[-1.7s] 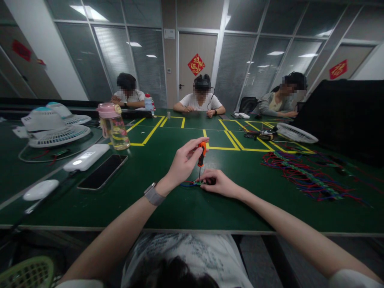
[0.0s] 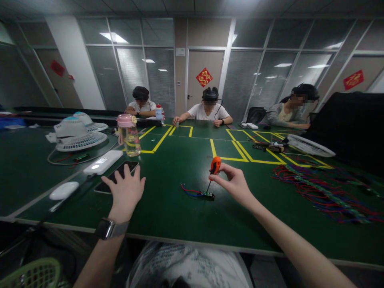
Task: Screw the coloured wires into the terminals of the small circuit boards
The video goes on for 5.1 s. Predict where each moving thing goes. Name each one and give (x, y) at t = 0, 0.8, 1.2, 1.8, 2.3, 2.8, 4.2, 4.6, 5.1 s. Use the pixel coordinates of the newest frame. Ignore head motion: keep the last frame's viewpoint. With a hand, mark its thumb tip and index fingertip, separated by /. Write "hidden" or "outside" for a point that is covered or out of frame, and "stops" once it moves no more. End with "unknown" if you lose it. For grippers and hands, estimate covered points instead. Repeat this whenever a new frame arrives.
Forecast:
left hand: (143, 176)/(138, 168) (147, 177)/(143, 170) (149, 177)/(143, 170) (149, 177)/(144, 170) (149, 177)/(144, 170) (162, 168)/(159, 151) (213, 152)/(221, 150) (213, 152)/(218, 153) (217, 156)/(217, 152)
right hand: (210, 176)/(213, 176) (210, 176)/(213, 177) (210, 177)/(213, 177) (210, 177)/(213, 177) (210, 177)/(213, 177) (210, 177)/(213, 177) (207, 198)/(202, 195) stops

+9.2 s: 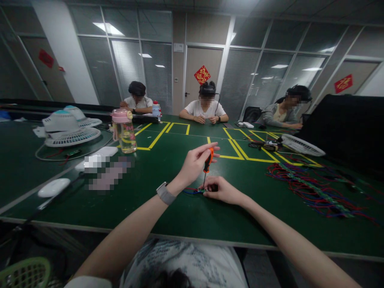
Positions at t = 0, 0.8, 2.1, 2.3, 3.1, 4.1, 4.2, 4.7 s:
left hand: (213, 150)/(220, 145) (215, 154)/(217, 151) (213, 151)/(220, 147) (218, 155)/(218, 150) (213, 152)/(213, 151) (216, 154)/(216, 146) (216, 154)/(217, 147) (218, 157)/(219, 148)

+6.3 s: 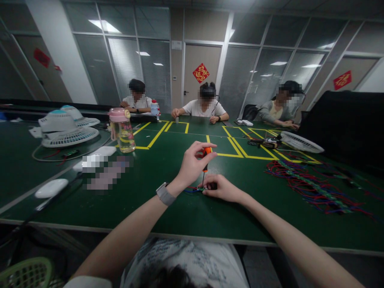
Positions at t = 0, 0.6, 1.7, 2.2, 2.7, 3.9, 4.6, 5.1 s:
left hand: (216, 153)/(216, 147) (215, 152)/(219, 145) (215, 153)/(217, 149) (212, 150)/(219, 145) (215, 153)/(217, 149) (216, 153)/(218, 148) (213, 151)/(217, 145) (209, 148)/(218, 143)

